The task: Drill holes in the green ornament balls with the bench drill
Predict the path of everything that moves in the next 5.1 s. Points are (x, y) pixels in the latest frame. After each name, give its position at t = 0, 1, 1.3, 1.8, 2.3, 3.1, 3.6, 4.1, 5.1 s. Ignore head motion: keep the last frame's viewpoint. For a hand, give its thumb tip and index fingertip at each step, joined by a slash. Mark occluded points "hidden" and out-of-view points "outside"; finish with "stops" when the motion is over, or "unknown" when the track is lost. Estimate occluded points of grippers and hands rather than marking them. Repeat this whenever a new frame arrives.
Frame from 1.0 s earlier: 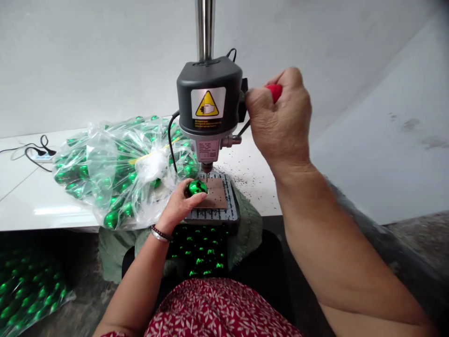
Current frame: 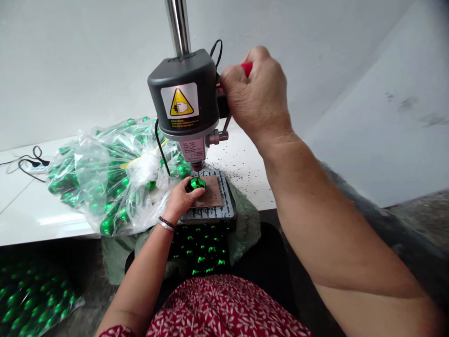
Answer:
drill feed lever with red knob: (244, 71) (254, 149) (250, 161) (246, 173) (253, 98) stops
left hand: (203, 189)/(197, 181) (207, 194)/(202, 180) (208, 195)/(201, 181) (208, 195)/(202, 182) (205, 201)/(200, 189) (168, 181)/(171, 177) unknown
right hand: (228, 68)/(242, 78) (236, 139)/(244, 144) (235, 151)/(241, 156) (232, 166)/(237, 168) (233, 92)/(242, 101) (230, 95)/(241, 101) stops

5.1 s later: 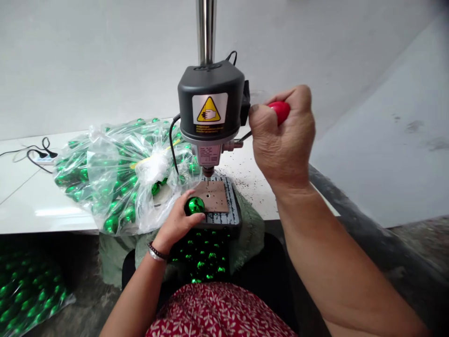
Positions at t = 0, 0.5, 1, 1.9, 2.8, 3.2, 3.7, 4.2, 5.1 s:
shiny green ornament ball: (194, 207) (196, 193) (200, 189) (208, 192) (207, 193) (208, 192) (209, 193) (208, 192) hidden
drill feed lever with red knob: (278, 113) (271, 87) (270, 85) (274, 92) (277, 145) (276, 153) (268, 175) (276, 142) (279, 107)
left hand: (202, 214)/(194, 193) (202, 194)/(199, 188) (206, 190)/(201, 184) (214, 200)/(210, 186) (212, 201)/(210, 185) (212, 202)/(210, 185) (213, 203)/(211, 184) (213, 203)/(210, 187) (162, 188)/(169, 184)
right hand: (256, 107)/(268, 112) (253, 82)/(268, 90) (255, 79)/(268, 89) (253, 90)/(269, 97) (258, 139)/(268, 143) (256, 145)/(265, 150) (251, 165)/(258, 168) (255, 137)/(263, 142) (258, 105)/(265, 111)

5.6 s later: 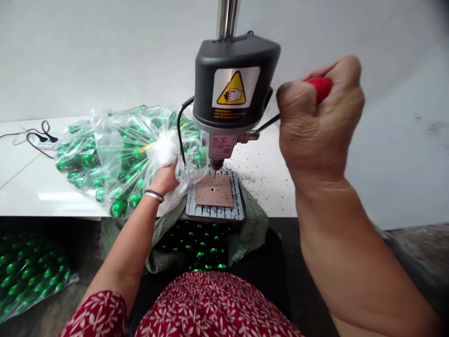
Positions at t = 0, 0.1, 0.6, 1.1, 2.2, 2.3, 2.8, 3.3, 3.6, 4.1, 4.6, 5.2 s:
shiny green ornament ball: hidden (170, 172) (199, 197) (203, 187) (214, 185) (213, 185) (214, 185) (214, 185) (213, 185) (210, 204) hidden hidden
drill feed lever with red knob: (317, 90) (318, 90) (315, 90) (315, 89) (317, 99) (316, 111) (305, 145) (291, 169) (286, 176) (313, 94) (315, 94) (318, 94)
left hand: (179, 177)/(181, 166) (175, 181)/(172, 165) (209, 200)/(202, 185) (208, 191)/(202, 179) (220, 193)/(215, 176) (220, 193)/(215, 176) (220, 193)/(215, 177) (220, 194)/(216, 177) (220, 194)/(215, 177) (215, 217)/(213, 192) (167, 177)/(173, 170) (177, 185)/(173, 168)
right hand: (290, 85)/(305, 93) (289, 85)/(304, 93) (283, 86)/(298, 93) (285, 85)/(303, 90) (287, 94)/(304, 99) (289, 104)/(303, 108) (283, 137)/(293, 143) (272, 156)/(277, 160) (271, 160)/(275, 162) (287, 89)/(295, 98) stops

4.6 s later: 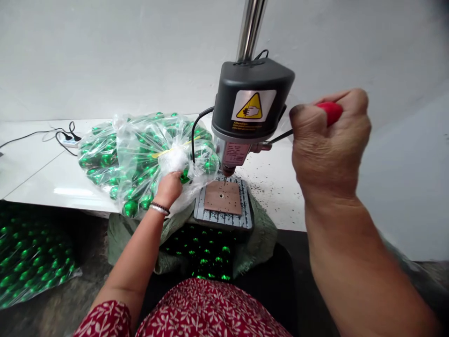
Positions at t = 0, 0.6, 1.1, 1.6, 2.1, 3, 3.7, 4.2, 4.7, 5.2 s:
shiny green ornament ball: (183, 175) (181, 181) (214, 191) (217, 190) (216, 190) (223, 192) (223, 192) (223, 192) (222, 195) (218, 225)
drill feed lever with red knob: (328, 113) (331, 113) (328, 112) (325, 92) (320, 85) (325, 92) (315, 163) (298, 184) (325, 105) (327, 102)
left hand: (179, 180)/(184, 174) (189, 188)/(185, 172) (221, 198)/(213, 181) (222, 194)/(217, 181) (221, 194)/(214, 178) (227, 199)/(225, 183) (228, 201)/(225, 185) (227, 201)/(225, 185) (227, 204)/(224, 188) (218, 239)/(218, 212)
right hand: (302, 103)/(305, 114) (302, 105)/(306, 113) (302, 104)/(315, 114) (299, 87)/(317, 100) (295, 78)/(315, 93) (299, 85)/(317, 98) (293, 154)/(303, 158) (279, 174)/(284, 178) (301, 105)/(309, 116) (301, 98)/(312, 106)

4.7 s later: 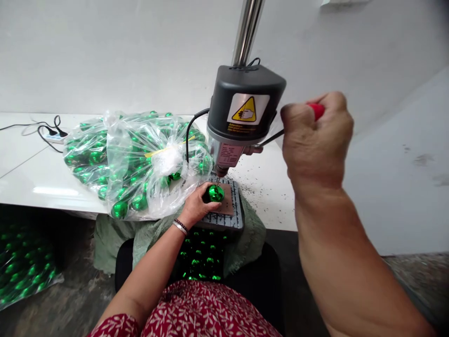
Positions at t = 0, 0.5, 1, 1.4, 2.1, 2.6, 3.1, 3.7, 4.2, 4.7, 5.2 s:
shiny green ornament ball: (215, 195) (210, 224) hidden hidden hidden hidden hidden hidden hidden hidden hidden
shiny green ornament ball: hidden hidden hidden (175, 170) (197, 200) (203, 197) (206, 193) (213, 190) (214, 190) stops
drill feed lever with red knob: (314, 111) (315, 108) (317, 109) (315, 108) (314, 108) (311, 98) (310, 91) (310, 91) (310, 94) (316, 106) (315, 136)
left hand: (219, 204)/(217, 189) (210, 239)/(211, 212) (172, 178)/(180, 173) (177, 178)/(176, 165) (205, 208)/(196, 187) (207, 197)/(204, 186) (214, 195)/(208, 185) (218, 198)/(215, 183) (220, 198)/(216, 182) stops
right hand: (292, 111)/(298, 121) (292, 103)/(302, 112) (295, 103)/(300, 114) (292, 104)/(300, 111) (292, 101)/(299, 110) (289, 90)/(304, 104) (288, 84)/(307, 98) (290, 82)/(306, 98) (290, 85)/(305, 101) (298, 94)/(304, 112) (292, 125)/(296, 137)

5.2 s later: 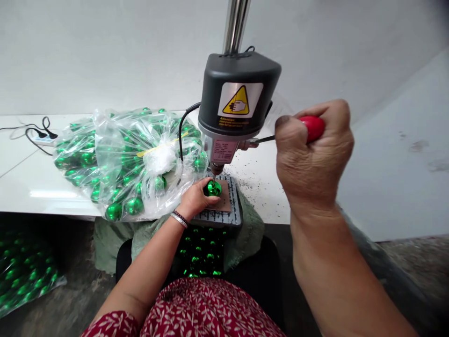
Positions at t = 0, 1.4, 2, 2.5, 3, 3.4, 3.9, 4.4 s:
drill feed lever with red knob: (311, 128) (289, 175) (310, 110) (312, 102) (314, 103) (309, 105) (304, 108) (309, 106)
left hand: (218, 199)/(214, 180) (218, 199)/(213, 183) (217, 200)/(214, 186) (154, 198)/(158, 191) (133, 206)/(135, 194) (100, 189)/(99, 187) unknown
right hand: (287, 117)/(292, 130) (272, 161)/(278, 168) (286, 109)/(291, 121) (289, 97)/(290, 105) (285, 98)/(288, 106) (278, 102)/(290, 107) stops

